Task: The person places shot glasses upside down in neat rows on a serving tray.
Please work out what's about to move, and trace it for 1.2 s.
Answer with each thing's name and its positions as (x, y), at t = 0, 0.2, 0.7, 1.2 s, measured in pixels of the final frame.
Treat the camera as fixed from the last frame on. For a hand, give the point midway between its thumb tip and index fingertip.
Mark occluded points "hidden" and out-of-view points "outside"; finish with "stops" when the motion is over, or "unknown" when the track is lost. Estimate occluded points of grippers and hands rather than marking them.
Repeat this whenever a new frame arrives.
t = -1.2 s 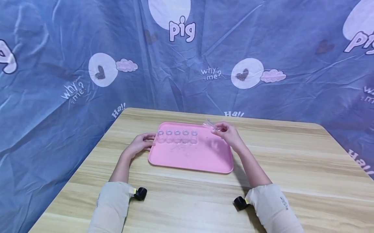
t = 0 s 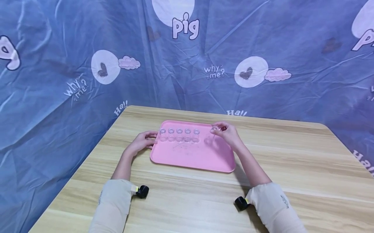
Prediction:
right hand: (216, 129) (213, 130) (208, 133) unknown

